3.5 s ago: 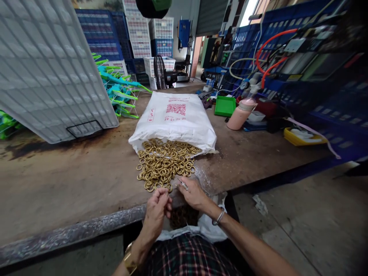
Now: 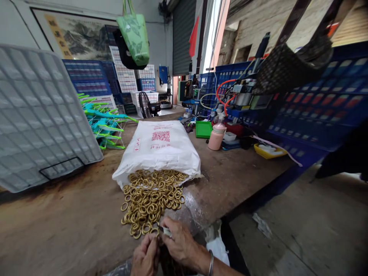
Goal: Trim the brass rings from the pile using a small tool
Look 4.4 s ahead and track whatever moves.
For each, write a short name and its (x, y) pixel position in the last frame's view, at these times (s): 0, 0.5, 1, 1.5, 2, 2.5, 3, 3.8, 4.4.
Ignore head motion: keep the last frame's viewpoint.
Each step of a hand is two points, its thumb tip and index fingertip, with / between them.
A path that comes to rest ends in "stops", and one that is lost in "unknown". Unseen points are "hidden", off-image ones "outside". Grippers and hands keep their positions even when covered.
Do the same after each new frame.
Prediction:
small trimming knife: (165, 231) (167, 225) (167, 228) (166, 241) (165, 240) (164, 240) (164, 233) (163, 229) (161, 232)
brass ring: (155, 232) (158, 237) (158, 241) (157, 243) (156, 243) (156, 245) (164, 258) hidden hidden
left hand: (159, 235)/(160, 245) (161, 236)/(163, 244) (158, 243)/(160, 251) (154, 241)/(156, 251) (155, 242)/(156, 253) (155, 242)/(156, 256) (161, 260)/(164, 275) (145, 246)/(144, 250) (154, 240)/(154, 249)
right hand: (165, 235)/(161, 234) (162, 230)/(165, 234) (160, 233)/(161, 241) (170, 246)/(164, 246) (169, 247)/(163, 245) (170, 248)/(163, 245) (170, 240)/(165, 239) (164, 231)/(160, 230) (154, 235)/(157, 242)

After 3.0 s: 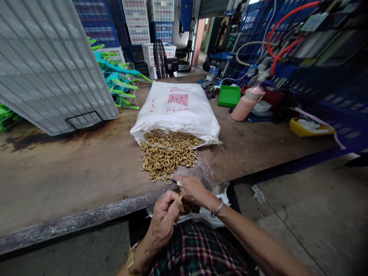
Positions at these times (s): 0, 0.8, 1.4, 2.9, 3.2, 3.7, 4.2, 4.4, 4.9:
small trimming knife: (177, 182) (177, 179) (176, 181) (174, 185) (174, 177) (177, 173) (182, 178) (181, 176) (183, 181)
handful of brass rings: hidden (159, 204) hidden hidden (162, 210) (158, 202) (163, 201) (165, 200) (170, 199)
brass ring: hidden hidden (169, 185) (170, 191) (166, 194) hidden hidden hidden hidden
left hand: (179, 198)/(179, 207) (163, 187)/(161, 190) (170, 185)/(170, 191) (170, 192)/(169, 203) (165, 189)/(169, 199) (161, 187)/(161, 189) (172, 179)/(172, 186) (175, 182)/(174, 187) (175, 182)/(174, 188)
right hand: (182, 187)/(178, 186) (178, 181)/(174, 179) (170, 181)/(172, 187) (178, 189)/(174, 186) (174, 179)/(174, 176) (180, 175)/(178, 173) (176, 178)/(176, 180) (174, 177)/(177, 182) (179, 182)/(177, 186)

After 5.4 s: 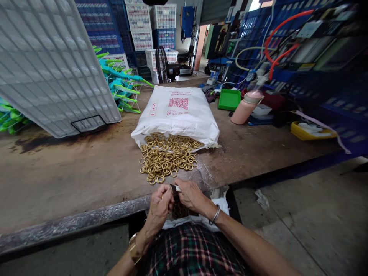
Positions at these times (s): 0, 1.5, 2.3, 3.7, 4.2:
small trimming knife: (177, 188) (176, 180) (175, 178) (171, 187) (173, 184)
left hand: (174, 189)/(172, 197) (166, 181)/(165, 187) (168, 187)/(168, 192) (165, 186)/(165, 193) (165, 187)/(166, 192)
right hand: (180, 190)/(176, 189) (169, 179)/(170, 182) (170, 180)/(171, 185) (176, 190)/(171, 186) (179, 187)/(174, 185)

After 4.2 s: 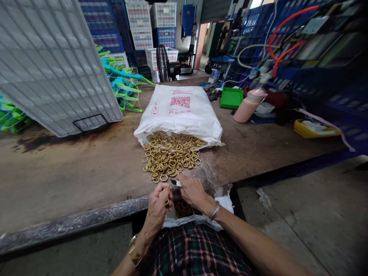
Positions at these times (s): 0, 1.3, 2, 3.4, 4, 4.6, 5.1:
small trimming knife: (177, 182) (175, 165) (185, 166) (181, 186) (183, 181) (183, 172) (189, 175)
handful of brass rings: (167, 202) (161, 199) (166, 183) (172, 201) (170, 202) (168, 204) hidden
brass ring: hidden hidden (176, 172) (176, 185) (184, 192) (173, 190) hidden
left hand: (170, 185)/(171, 191) (164, 184)/(163, 188) (175, 176)/(173, 169) (175, 183)/(173, 191) (183, 192)/(181, 202) (174, 188)/(174, 185) (172, 181)/(172, 180)
right hand: (183, 186)/(178, 183) (178, 166)/(175, 165) (178, 173)/(178, 177) (184, 191)/(179, 191) (187, 186)/(183, 183) (188, 174)/(186, 171) (180, 178)/(183, 182)

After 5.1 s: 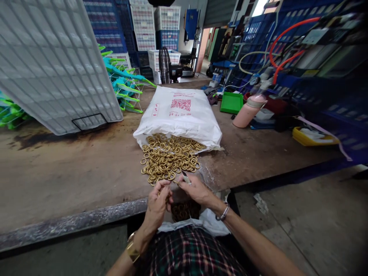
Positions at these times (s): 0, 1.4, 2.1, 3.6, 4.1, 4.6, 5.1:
small trimming knife: (187, 179) (179, 188) (199, 161) (188, 189) (189, 188) (187, 195) (184, 195)
left hand: (170, 185)/(170, 183) (171, 187)/(171, 194) unknown
right hand: (178, 181)/(180, 186) (179, 190)/(173, 189) (197, 163)/(195, 160) (180, 190)/(181, 192) (182, 189)/(185, 196) (187, 197)/(184, 200) (189, 201)/(182, 194)

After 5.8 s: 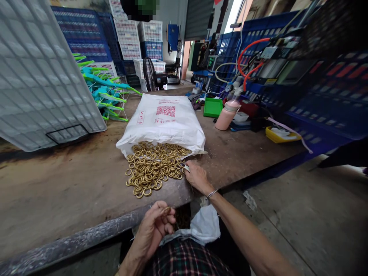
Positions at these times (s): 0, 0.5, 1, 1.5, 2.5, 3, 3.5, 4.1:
small trimming knife: (186, 167) (177, 183) (167, 193) (167, 199) (172, 187) (163, 207) (182, 179) (183, 171)
brass ring: (166, 210) hidden hidden hidden hidden hidden (150, 230) (151, 222)
brass ring: hidden (168, 189) (159, 199) (158, 199) (161, 212) (155, 209) (157, 213) (154, 218)
left hand: (167, 207)/(166, 209) (162, 199)/(161, 199) (160, 201)/(161, 206) (157, 199)/(157, 206) (159, 213)/(158, 223) (158, 208)/(155, 216) (157, 209)/(159, 218) (155, 201)/(154, 211)
right hand: (186, 170)/(185, 168) (171, 187)/(171, 187) (161, 196)/(164, 201) (165, 200)/(164, 205) (173, 193)/(171, 192) (168, 210)/(161, 207) (181, 182)/(179, 180) (180, 172)/(179, 173)

